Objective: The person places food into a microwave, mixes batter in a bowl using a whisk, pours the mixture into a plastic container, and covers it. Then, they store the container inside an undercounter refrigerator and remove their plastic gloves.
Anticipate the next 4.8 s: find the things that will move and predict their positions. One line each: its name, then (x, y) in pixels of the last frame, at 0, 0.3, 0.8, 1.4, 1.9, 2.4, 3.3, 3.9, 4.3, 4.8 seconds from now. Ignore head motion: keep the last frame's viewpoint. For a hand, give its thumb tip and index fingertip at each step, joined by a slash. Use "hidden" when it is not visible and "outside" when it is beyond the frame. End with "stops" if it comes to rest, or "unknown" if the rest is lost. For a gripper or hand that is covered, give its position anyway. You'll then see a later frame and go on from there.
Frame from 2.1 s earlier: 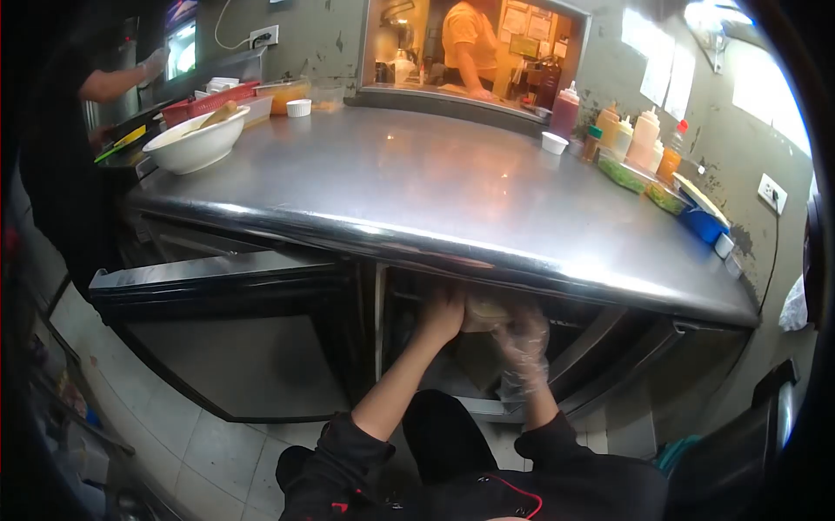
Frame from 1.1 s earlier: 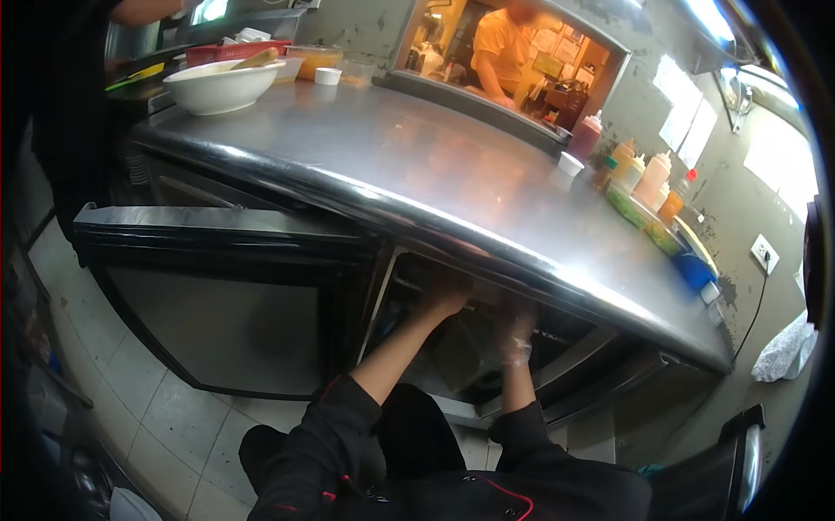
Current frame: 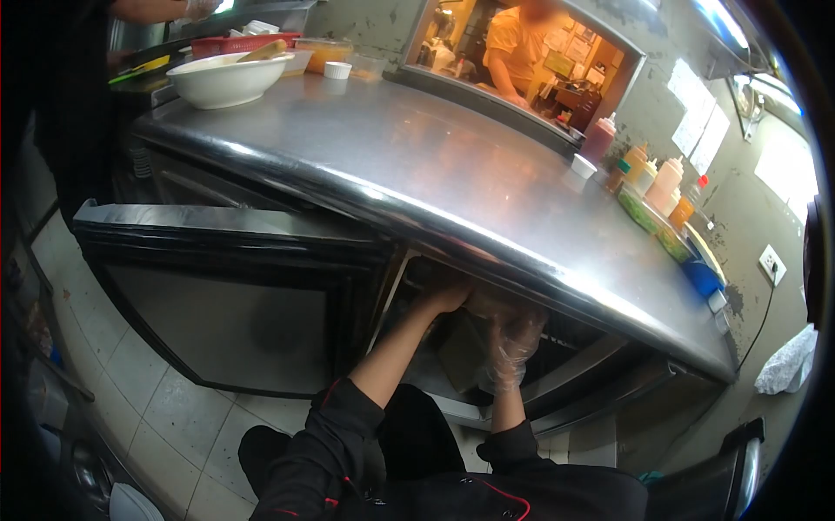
lidded plastic container of batter: (488, 302) (485, 311) (485, 321) (484, 333) hidden hidden hidden (495, 297) (495, 297) hidden
steel refrigerator door with black seal: (218, 305) (218, 305) (218, 305) (218, 305) (218, 305) (218, 305) (218, 305) (233, 312) (233, 305) (217, 378)
left hand: (471, 274)/(467, 267) (461, 280)/(455, 268) (398, 280)/(394, 269) (452, 266)/(444, 255) (469, 262)/(461, 255) (463, 301)/(456, 296) (480, 317)/(471, 288) (156, 203)/(156, 209) (150, 207)/(154, 212) (127, 295)/(126, 297)
right hand: (489, 317)/(529, 299) (491, 316)/(525, 292) (489, 326)/(499, 310) (518, 340)/(537, 327) (506, 333)/(513, 318) (474, 311)/(486, 300) (557, 357)/(566, 351) (391, 413)/(374, 414) (358, 426)/(349, 431) (352, 503)/outside

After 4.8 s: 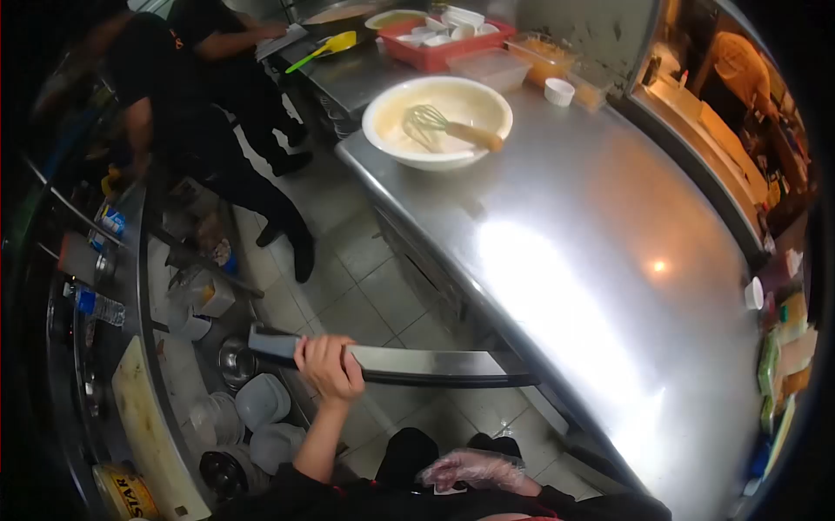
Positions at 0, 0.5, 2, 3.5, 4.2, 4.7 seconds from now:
steel refrigerator door with black seal: (398, 369) (431, 437) hidden hidden hidden hidden
left hand: (353, 353)/(350, 345) (387, 460)/(368, 454) unknown
right hand: (438, 476)/(422, 476) (427, 501)/(435, 499) unknown

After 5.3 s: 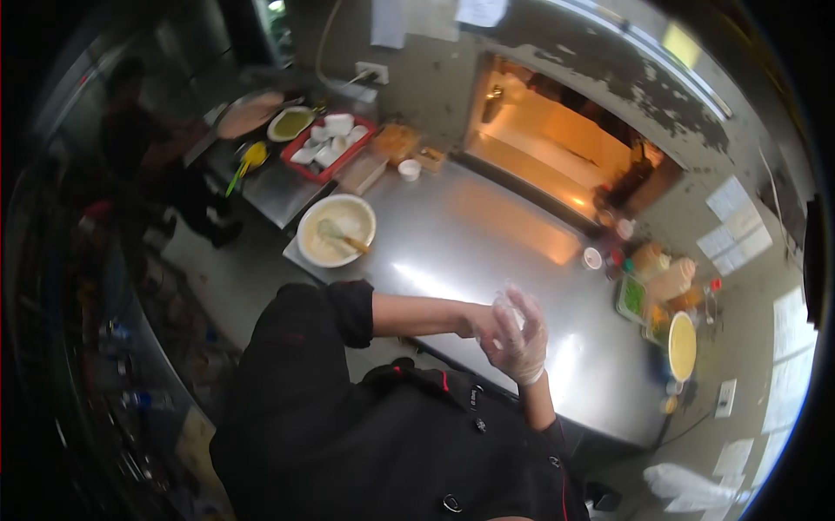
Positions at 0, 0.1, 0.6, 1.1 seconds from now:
left hand: (507, 348)/(521, 347) (504, 342)/(518, 346) (504, 294)/(507, 278) unknown
right hand: (483, 327)/(495, 305) (490, 320)/(517, 302) (499, 277)/(492, 258) unknown

